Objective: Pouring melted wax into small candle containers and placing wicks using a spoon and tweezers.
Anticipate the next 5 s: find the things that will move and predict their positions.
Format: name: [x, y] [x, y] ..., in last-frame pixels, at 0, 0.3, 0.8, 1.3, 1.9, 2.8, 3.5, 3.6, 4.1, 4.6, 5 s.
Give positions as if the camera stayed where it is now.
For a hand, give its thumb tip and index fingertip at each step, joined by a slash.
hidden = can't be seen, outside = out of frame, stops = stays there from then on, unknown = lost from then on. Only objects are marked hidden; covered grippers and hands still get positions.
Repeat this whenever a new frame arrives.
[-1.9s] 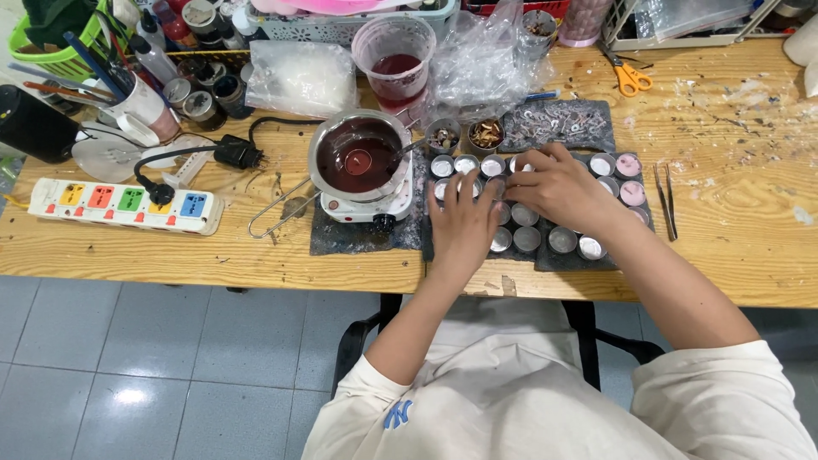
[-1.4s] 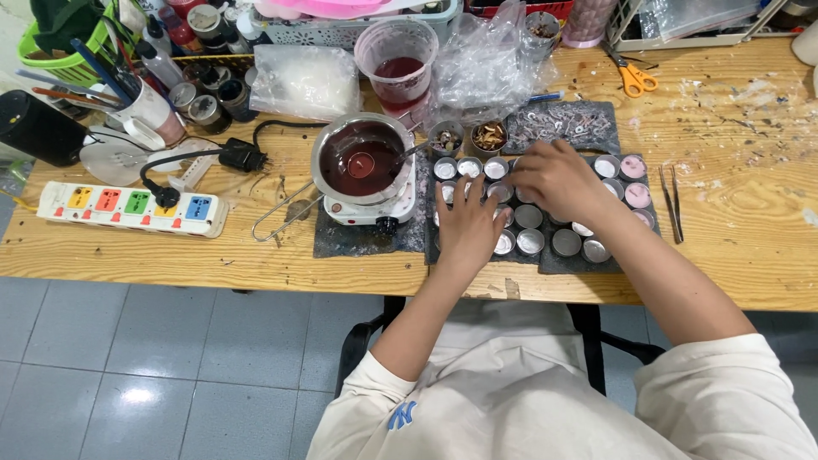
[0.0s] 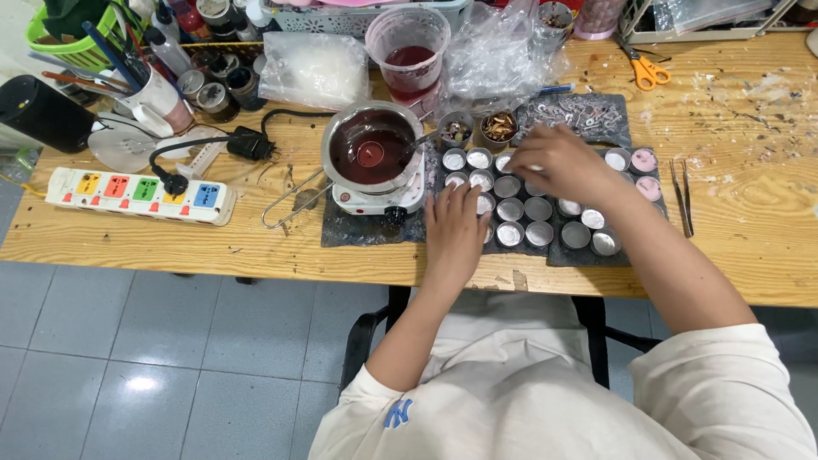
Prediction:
left hand: [489, 215]/[475, 187] [471, 237]/[473, 220] [477, 249]/[468, 216] [485, 253]/[481, 243] [492, 251]/[487, 236] [505, 236]/[489, 207] [508, 233]/[489, 207] [508, 232]/[488, 203] [511, 209]/[487, 190] [515, 209]/[487, 187] [469, 222]/[461, 198]
right hand: [520, 177]/[512, 171] [486, 256]/[487, 239] [494, 253]/[489, 244] [520, 252]/[521, 237] [494, 217]/[490, 211] [499, 192]/[493, 185] [494, 189]/[489, 181] [495, 195]/[490, 187] [493, 170]/[485, 164] [495, 152]/[490, 146] [504, 168]/[497, 162]

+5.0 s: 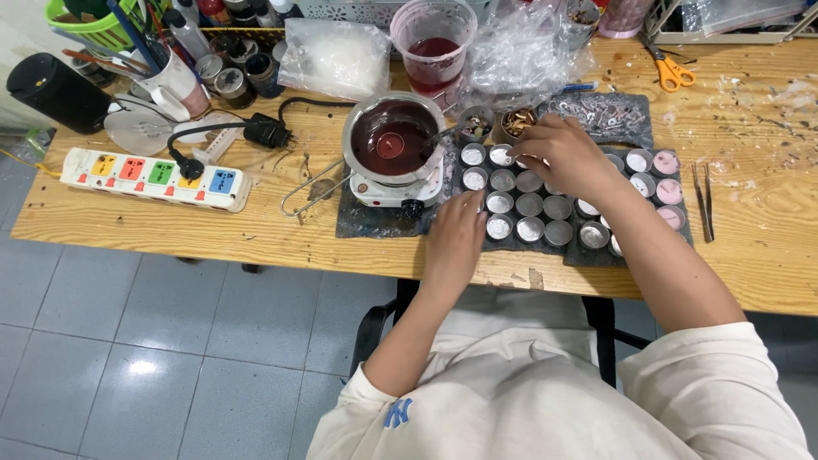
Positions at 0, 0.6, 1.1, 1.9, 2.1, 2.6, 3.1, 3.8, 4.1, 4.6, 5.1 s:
empty tealight tin: [473, 155] [473, 155] [473, 155] [473, 155] [473, 155] [473, 155] [474, 156] [470, 153] [469, 138] [474, 159] [474, 159]
empty tealight tin: [470, 204] [470, 204] [470, 204] [472, 196] [471, 198] [470, 203] [469, 203] [471, 180] [470, 181] [470, 181] hidden
left hand: [486, 219]/[478, 194] [466, 249]/[454, 228] [465, 255]/[452, 221] [494, 260]/[473, 238] [493, 261]/[474, 238] [508, 244]/[482, 204] [511, 243]/[479, 205] [520, 218]/[481, 182] [522, 218]/[481, 180] [521, 216]/[481, 178] [533, 208]/[515, 166]
right hand: [523, 165]/[516, 159] [482, 243]/[478, 237] [482, 248]/[474, 239] [487, 206]/[482, 200] [487, 199]/[484, 192] [489, 192]/[482, 184] [492, 169]/[489, 163] [483, 164]/[479, 158] [485, 149]/[480, 143] [489, 166]/[478, 160] [553, 223]/[557, 175]

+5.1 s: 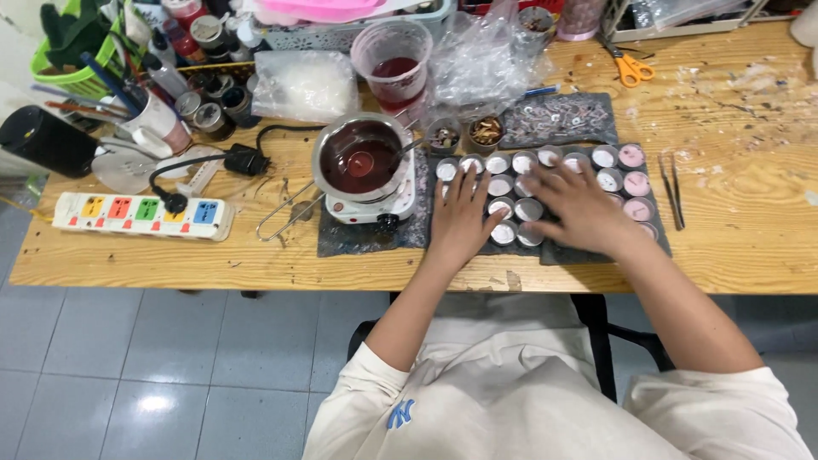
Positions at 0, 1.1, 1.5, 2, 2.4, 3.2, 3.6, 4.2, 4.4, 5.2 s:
metal tweezers: [672, 192] [672, 192] [672, 192] [672, 192] [672, 192] [672, 192] [672, 192] [672, 192] [670, 186] [372, 156]
left hand: [505, 212]/[485, 173] [564, 234]/[573, 188] [572, 241]/[584, 201] [563, 252]/[577, 212] [563, 252]/[577, 207] [312, 217]/[286, 193] [283, 214]/[245, 208] [276, 201]/[269, 191] stops
right hand: [525, 225]/[525, 179] [633, 212]/[647, 162] [598, 248]/[613, 212] [588, 248]/[605, 217] [586, 253]/[606, 224] [438, 172]/[440, 136] [406, 154]/[402, 140] [675, 180]/[692, 178] [666, 194]/[681, 197] [385, 162]/[397, 154]

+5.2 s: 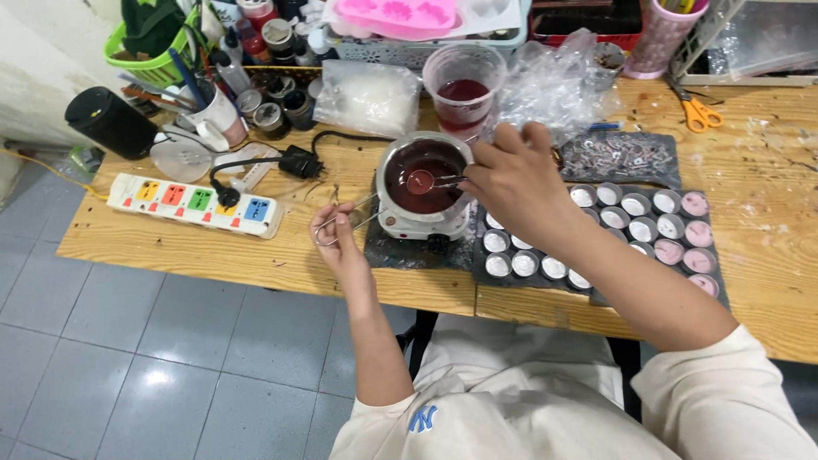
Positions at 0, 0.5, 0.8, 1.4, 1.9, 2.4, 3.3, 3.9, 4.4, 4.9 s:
metal tweezers: [452, 180] [434, 170] [454, 167] [441, 163] [478, 203] [493, 207] [504, 202] [511, 201] [712, 221] [758, 274]
wax-coated tealight tin: [419, 181] [420, 176] [423, 177] [430, 177] [444, 195] [457, 194] [462, 191] [470, 191] [651, 209] [694, 280]
left hand: [340, 215]/[333, 205] [342, 215]/[334, 205] [343, 215]/[334, 205] [341, 217]/[332, 206] [373, 241]/[353, 213] [370, 248]/[357, 219] [373, 248]/[359, 221] [376, 248]/[358, 222] [418, 241]/[414, 224] [662, 306]/[667, 283]
right hand: [465, 188]/[478, 182] [449, 171]/[461, 169] [465, 165]/[481, 163] [450, 165]/[466, 162] [502, 217]/[498, 211] [508, 217]/[516, 214] [518, 211]/[523, 208] [527, 208]/[531, 205] [724, 223]/[738, 225] [762, 284]/[770, 278]

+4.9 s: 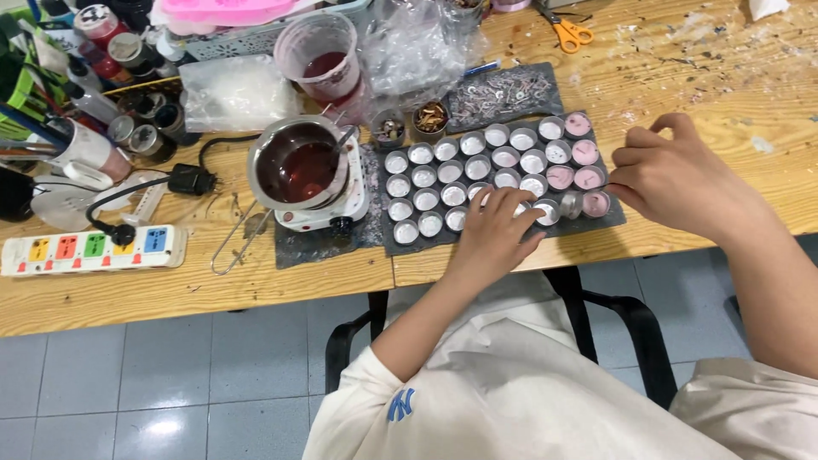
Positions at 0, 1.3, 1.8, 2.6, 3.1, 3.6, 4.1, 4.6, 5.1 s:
metal tweezers: [601, 187] [631, 148] [616, 159] [476, 138] hidden hidden hidden hidden hidden
metal spoon: [344, 139] [344, 139] [344, 139] [344, 139] [344, 139] [344, 139] [344, 139] [327, 166] [344, 181]
pink tealight candle: [559, 176] [559, 176] [559, 183] [368, 161] [257, 186] [164, 211] stops
left hand: [540, 238]/[539, 216] [420, 232]/[412, 209] [220, 248]/[187, 240] [233, 246]/[232, 225] [229, 247]/[230, 226] [237, 243]/[215, 229] [261, 246]/[233, 224] [268, 255]/[248, 231] [271, 254]/[249, 228]
right hand: [613, 195]/[620, 187] [623, 144]/[631, 149] [604, 159]/[615, 151] [462, 133]/[479, 121] [318, 186]/[297, 175] [439, 167]/[445, 159] [386, 199]/[381, 159] [325, 166]/[323, 164] [366, 145]/[358, 157]

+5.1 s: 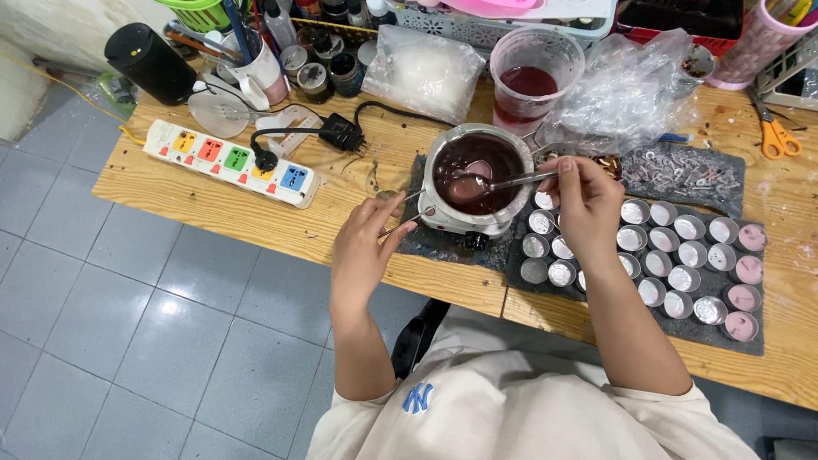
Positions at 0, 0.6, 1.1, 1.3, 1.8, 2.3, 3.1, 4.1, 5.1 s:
metal tweezers: hidden hidden hidden hidden [586, 246] hidden hidden [477, 161] [476, 157]
metal spoon: [509, 183] [506, 169] [511, 162] [514, 178] [528, 188] [528, 188] hidden hidden hidden
right hand: [564, 160]/[544, 167] [522, 185]/[520, 181] [530, 185]/[529, 183] [529, 178]/[526, 176] [616, 189]/[618, 186] [604, 234]/[613, 230] [504, 171]/[496, 166] [501, 158]/[504, 153] [506, 155]/[500, 155]

